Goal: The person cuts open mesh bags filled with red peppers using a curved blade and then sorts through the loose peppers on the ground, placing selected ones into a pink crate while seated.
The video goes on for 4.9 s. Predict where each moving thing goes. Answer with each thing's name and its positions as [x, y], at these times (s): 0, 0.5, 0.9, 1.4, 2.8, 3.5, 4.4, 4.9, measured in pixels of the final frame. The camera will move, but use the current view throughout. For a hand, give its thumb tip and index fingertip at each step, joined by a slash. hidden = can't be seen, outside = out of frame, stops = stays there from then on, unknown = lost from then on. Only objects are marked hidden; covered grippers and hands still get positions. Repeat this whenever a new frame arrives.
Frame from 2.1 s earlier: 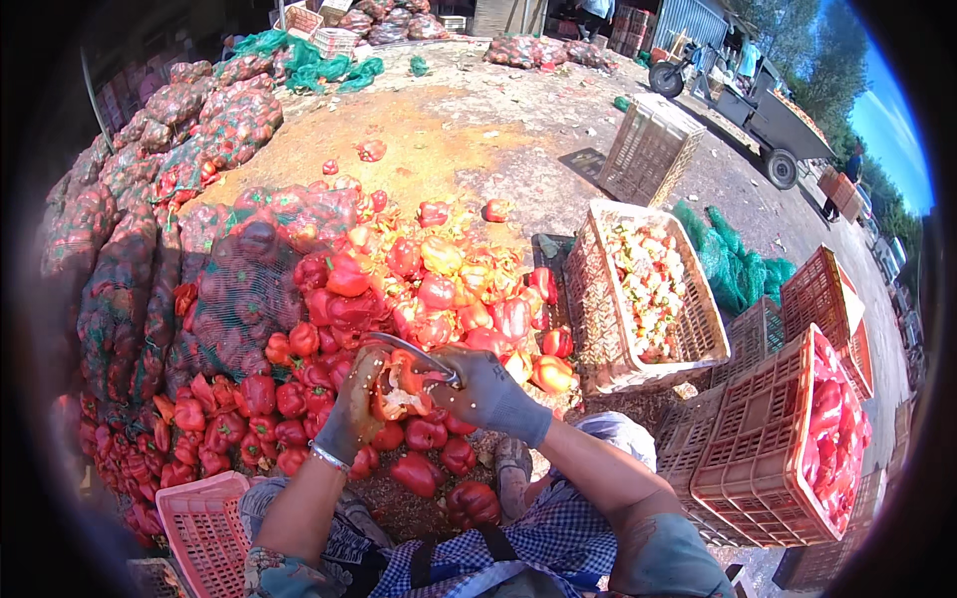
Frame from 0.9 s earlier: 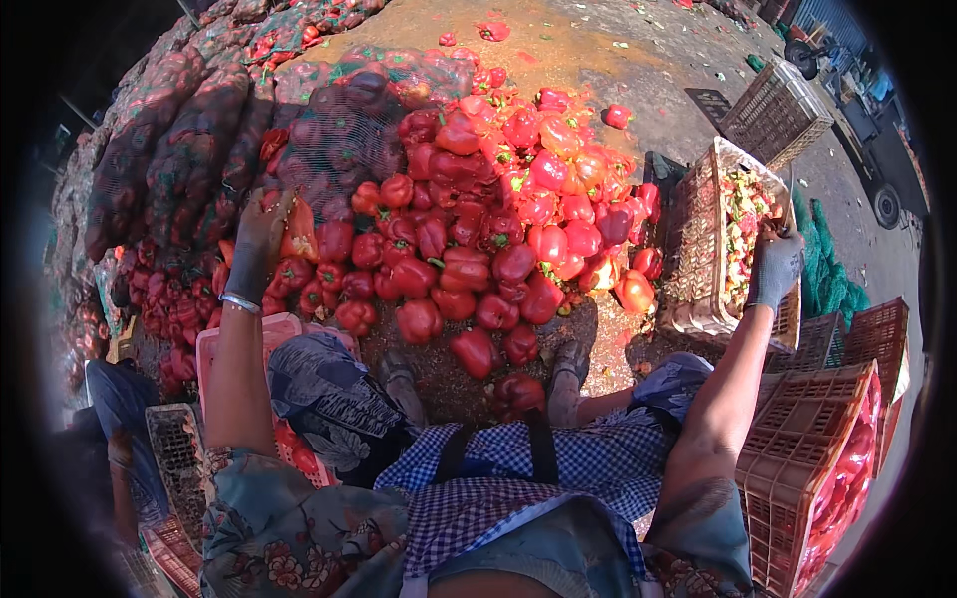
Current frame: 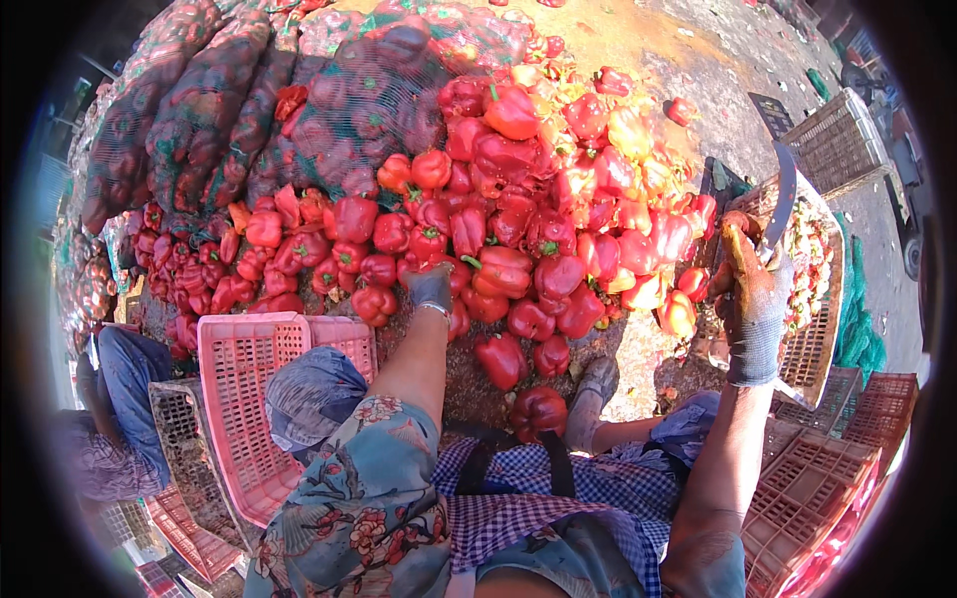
curved knife: [783, 194] [659, 197] [636, 197] [582, 202] [604, 189] [622, 185] [726, 226] [668, 212]
soft red bell pepper: [434, 271] [475, 253] [567, 277] [527, 261] [545, 227] [332, 254] hidden hidden
red bell pepper: [456, 317] [456, 317] [456, 317] [456, 317] [456, 317] [456, 317] [449, 311] [427, 300]
left hand: [449, 263]/[417, 264] [466, 250]/[438, 224] [527, 260]/[514, 198] [467, 197]/[483, 177] [518, 230]/[518, 205] [291, 212]/[287, 198] [463, 316]/[433, 294] [450, 295]/[415, 287]
right hand: [734, 224]/[728, 220] [628, 244]/[626, 239] [605, 247]/[619, 202] [543, 258]/[567, 213] [544, 250]/[567, 214] [564, 237]/[568, 216] [676, 251]/[653, 262] [619, 266]/[624, 245]

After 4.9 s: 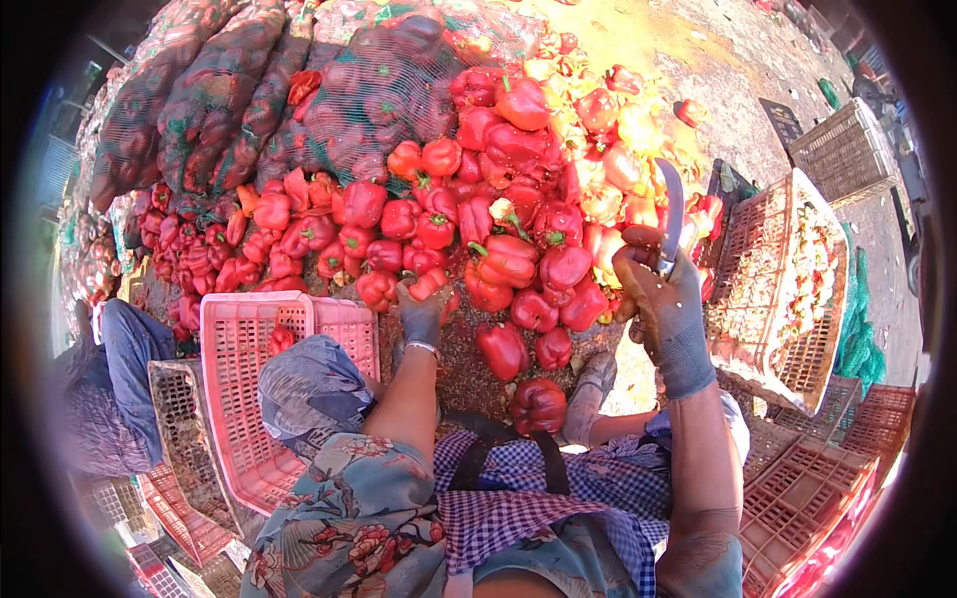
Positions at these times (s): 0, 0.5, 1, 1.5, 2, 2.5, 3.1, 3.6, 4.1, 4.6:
curved knife: [673, 206] [563, 210] [570, 219] [597, 194] [596, 210] [591, 195] [640, 189] [662, 186] [746, 203] [646, 148]
red bell pepper: [431, 289] [513, 194] [530, 183] [517, 176] [563, 250] [554, 241] [542, 260] [513, 233] [373, 174] [470, 216]
red pepper half: hidden hidden hidden hidden hidden hidden [566, 267] [566, 245] [615, 198] [233, 395]
left hand: [454, 285]/[419, 276] [528, 224]/[490, 164] [553, 222]/[514, 158] [523, 207]/[487, 150] [561, 282]/[549, 224] [550, 275]/[533, 218] [542, 286]/[535, 217] [486, 201]/[484, 162] [401, 134]/[381, 133] [426, 161]/[489, 146]
right hand: [623, 258]/[628, 238] [553, 265]/[558, 246] [553, 265]/[555, 256] [564, 258]/[591, 201] [571, 294]/[587, 226] [581, 272]/[581, 216] [606, 260]/[591, 230] [614, 248]/[606, 218] [692, 208]/[681, 184] [577, 198]/[571, 199]

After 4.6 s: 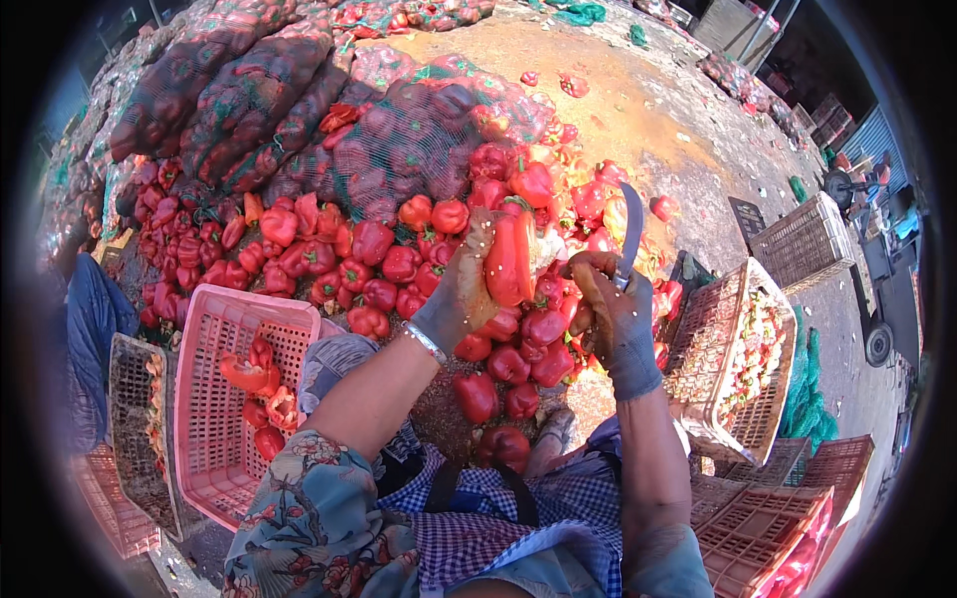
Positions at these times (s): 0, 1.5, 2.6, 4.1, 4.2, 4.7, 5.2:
curved knife: [632, 229] [545, 283] [578, 250] [637, 280] [649, 283] [779, 300] [558, 271]
red bell pepper: [511, 257] [522, 297] [543, 277] [562, 300] [556, 287] [540, 276] [548, 336]
pepper core with stem: hidden hidden [545, 295] [589, 321] [597, 323] [749, 315] hidden
left hand: [475, 213]/[519, 213] [540, 300]/[542, 287] [532, 264]/[538, 242] [559, 262]/[581, 262] [536, 245]/[573, 256] [506, 227]/[566, 247] [544, 285]/[579, 307]
right hand: [583, 257]/[575, 260] [527, 336]/[533, 320] [540, 309]/[553, 277] [583, 327]/[582, 307] [596, 324]/[593, 301] [740, 321]/[759, 305] [567, 312]/[585, 292]

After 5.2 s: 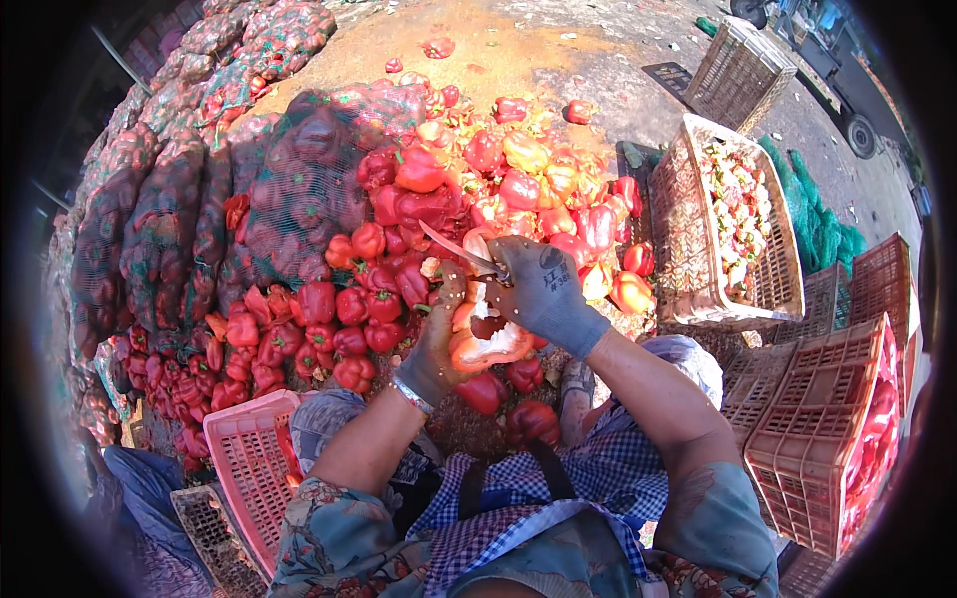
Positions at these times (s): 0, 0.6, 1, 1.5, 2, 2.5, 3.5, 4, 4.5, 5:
curved knife: [456, 250] [616, 163] [764, 158] [753, 179] [714, 165] [498, 251] [527, 267] [483, 274] [476, 272] [518, 223]
red bell pepper: [481, 317] [289, 301] hidden hidden hidden hidden hidden hidden hidden hidden
red bell pepper with green stem: hidden [453, 316] [453, 316] [453, 308] [451, 310] [434, 238] [394, 233] [473, 298] [478, 302] [466, 300]
left hand: [450, 271]/[503, 270] [272, 280]/[279, 256] [232, 336]/[219, 327] [453, 301]/[427, 314] [454, 307]/[431, 313] [447, 268]/[412, 231] [416, 265]/[377, 231] [478, 331]/[469, 268] [484, 331]/[478, 277] [463, 325]/[446, 276]
right hand: [487, 285]/[497, 254] [614, 215]/[614, 201] [728, 179]/[729, 179] [707, 201]/[703, 199] [668, 198]/[663, 196] [518, 288]/[512, 278] [546, 292]/[548, 279] [502, 319]/[491, 265] [508, 310]/[497, 265] [531, 279]/[520, 258]

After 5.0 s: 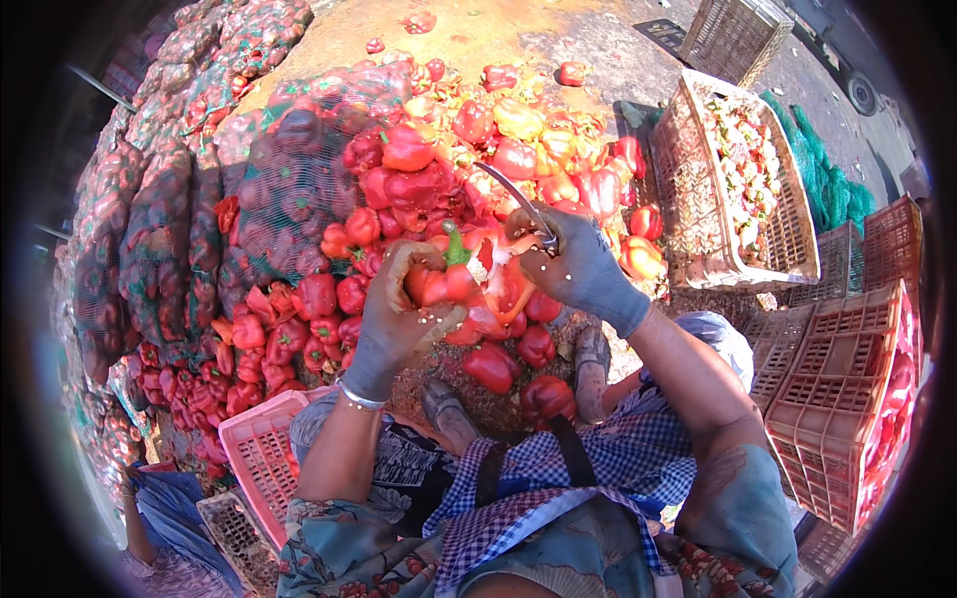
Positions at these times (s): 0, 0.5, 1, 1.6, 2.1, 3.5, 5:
curved knife: [513, 196] [564, 172] [617, 143] [569, 175] outside [518, 203] [481, 227]
red bell pepper with green stem: [461, 287] [447, 285] [407, 254] [350, 262] [298, 266] [496, 261] [479, 293]
red pepper half: [511, 280] [515, 267] [518, 218] [452, 228] [403, 142] hidden hidden
pepper core with stem: hidden hidden hidden hidden hidden [513, 262] [487, 276]
left hand: [462, 311]/[439, 260] [436, 289]/[414, 245] [383, 250]/[362, 224] [348, 230]/[331, 221] [314, 236]/[289, 235] [486, 260]/[472, 210] [464, 256]/[463, 226]
right hand: [532, 255]/[518, 234] [536, 243]/[528, 222] [551, 204]/[543, 220] [498, 228]/[486, 202] [449, 100]/[453, 46] [512, 284]/[533, 253] [481, 301]/[488, 267]

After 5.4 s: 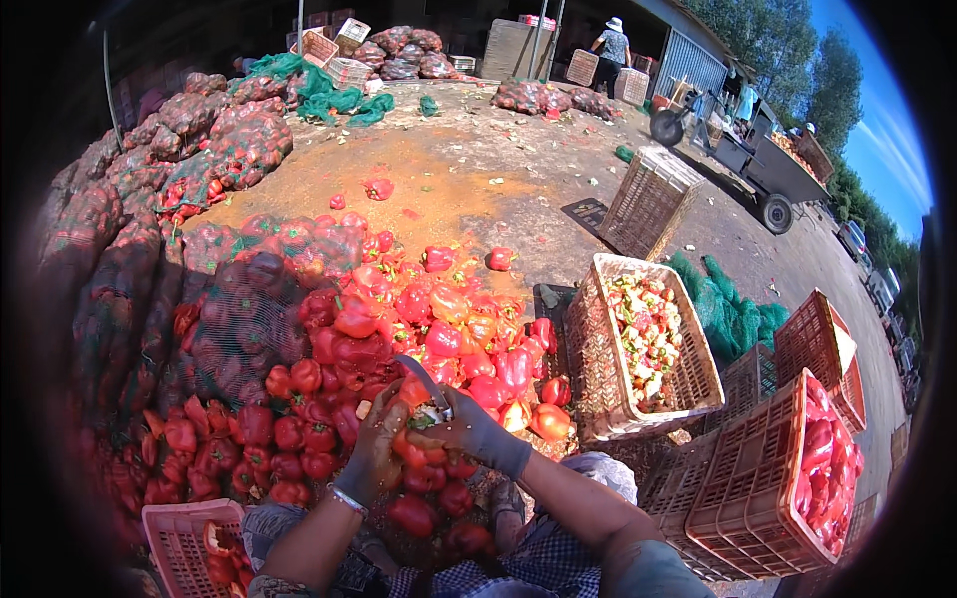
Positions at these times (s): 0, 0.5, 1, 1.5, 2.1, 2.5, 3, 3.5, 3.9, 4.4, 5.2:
curved knife: [420, 378] [430, 382] [439, 369] [443, 365] [456, 362] [454, 360] [452, 371] [675, 313] [463, 362] [451, 372] [688, 317]
red bell pepper with green stem: [417, 423] [407, 411] [407, 418] [409, 414] [409, 407] [402, 411] [410, 407] [391, 387] [412, 400] [416, 409] [177, 502]
pepper core with stem: [426, 417] [424, 419] [424, 418] [430, 408] [433, 408] [430, 421] [436, 420] [648, 350] hidden hidden hidden
left hand: [399, 406]/[409, 384] [393, 392]/[390, 370] [398, 394]/[400, 364] [395, 391]/[399, 368] [406, 396]/[394, 360] [397, 397]/[395, 361] [407, 396]/[395, 358] [375, 364]/[384, 352] [380, 375]/[404, 357] [405, 388]/[407, 363] [171, 443]/[156, 432]
right hand: [413, 432]/[421, 410] [409, 436]/[420, 399] [417, 441]/[415, 404] [414, 426]/[419, 395] [416, 424]/[417, 406] [439, 411]/[418, 395] [424, 435]/[417, 407] [649, 356]/[671, 326] [442, 408]/[436, 397] [424, 427]/[421, 413] [657, 344]/[659, 338]

